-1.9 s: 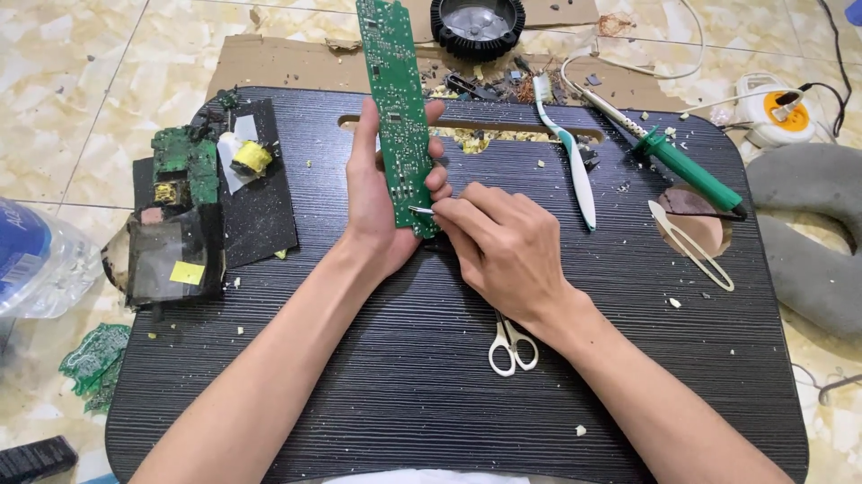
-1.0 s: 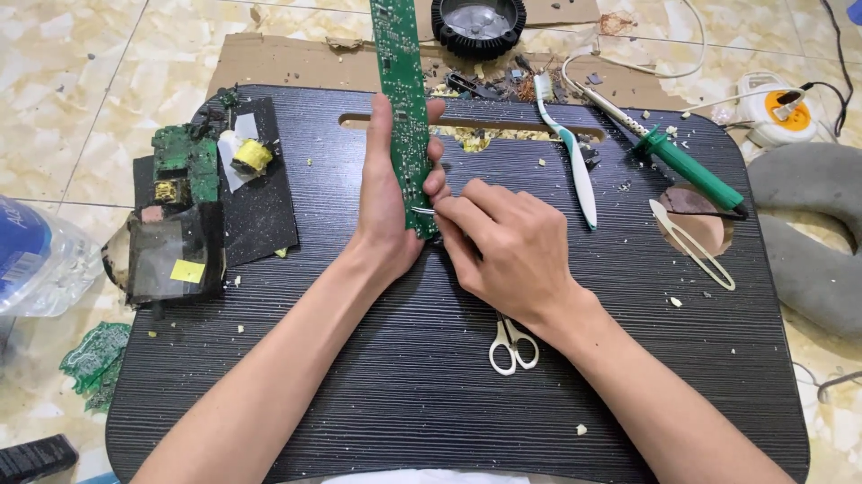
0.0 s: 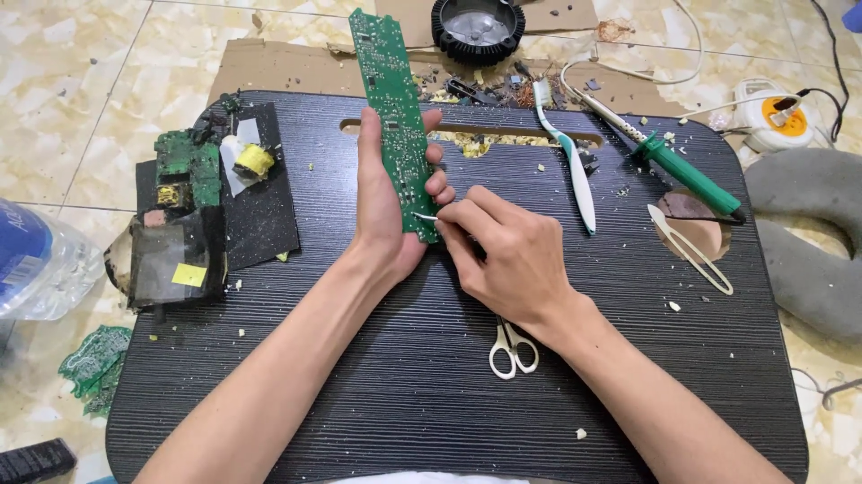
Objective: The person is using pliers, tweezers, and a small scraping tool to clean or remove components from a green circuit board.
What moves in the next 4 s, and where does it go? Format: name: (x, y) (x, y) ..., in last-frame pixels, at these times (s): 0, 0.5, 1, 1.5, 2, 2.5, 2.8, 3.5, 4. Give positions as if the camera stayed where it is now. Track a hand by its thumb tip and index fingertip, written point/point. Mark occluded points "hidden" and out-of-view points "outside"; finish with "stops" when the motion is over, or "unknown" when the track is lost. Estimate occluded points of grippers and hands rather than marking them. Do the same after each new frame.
long green circuit board: (396, 125) (396, 120) (392, 128) (391, 128) (394, 131) (384, 130) (383, 129) (380, 116) (375, 115)
metal tweezers: (432, 219) (433, 222) (455, 222) (427, 215) (428, 213) (439, 250) (466, 260) (425, 216) (423, 214)
left hand: (355, 108)/(436, 110) (356, 114)/(433, 110) (347, 111)/(429, 108) (347, 111)/(431, 108) (347, 112)/(434, 110) (337, 109)/(420, 108) (336, 107)/(420, 107) (337, 105)/(421, 99) (333, 103)/(415, 100)
right hand: (445, 217)/(441, 224) (445, 220)/(442, 228) (440, 218)/(440, 214) (439, 213)/(433, 208) (435, 211)/(433, 209) (425, 251)/(431, 227) (480, 263)/(473, 250) (434, 218)/(423, 202) (432, 221)/(428, 215)

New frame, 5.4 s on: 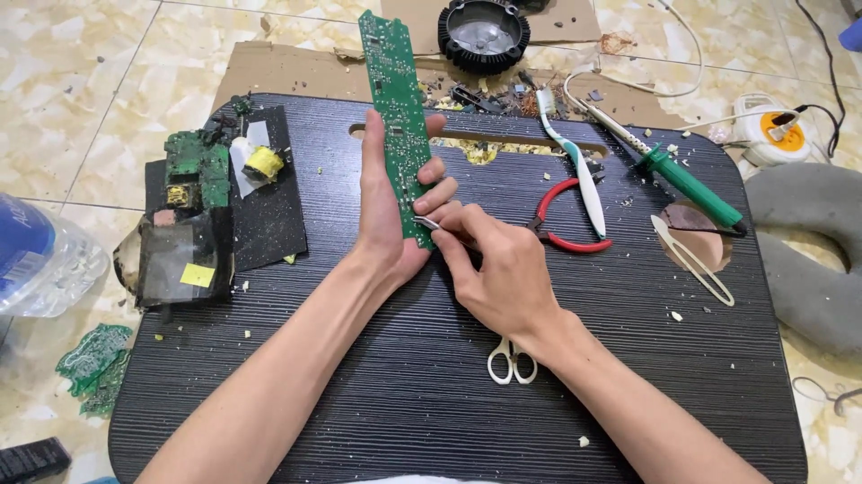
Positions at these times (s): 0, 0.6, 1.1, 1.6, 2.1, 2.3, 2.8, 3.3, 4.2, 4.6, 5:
long green circuit board: (401, 128) (400, 130) (404, 130) (402, 121) (407, 128) (403, 134) (410, 130) (422, 135) (407, 139) (408, 139) (397, 152)
metal tweezers: (434, 225) (433, 221) (449, 208) (447, 231) (446, 210) (503, 194) (475, 210) (510, 190) (497, 213) (438, 222) (428, 229)
left hand: (362, 107)/(441, 117) (360, 107)/(437, 116) (361, 108)/(441, 115) (364, 107)/(442, 108) (367, 112)/(449, 114) (362, 113)/(443, 115) (389, 111)/(434, 125) (442, 140)/(403, 128) (369, 126)/(429, 118) (378, 119)/(444, 121) (345, 120)/(424, 134)
right hand: (435, 228)/(438, 232) (439, 232)/(440, 238) (455, 212)/(452, 220) (438, 228)/(449, 221) (453, 210)/(460, 221) (486, 184)/(504, 194) (471, 211)/(475, 213) (511, 188)/(507, 193) (481, 207)/(487, 201) (445, 230)/(440, 215) (438, 234)/(438, 232)

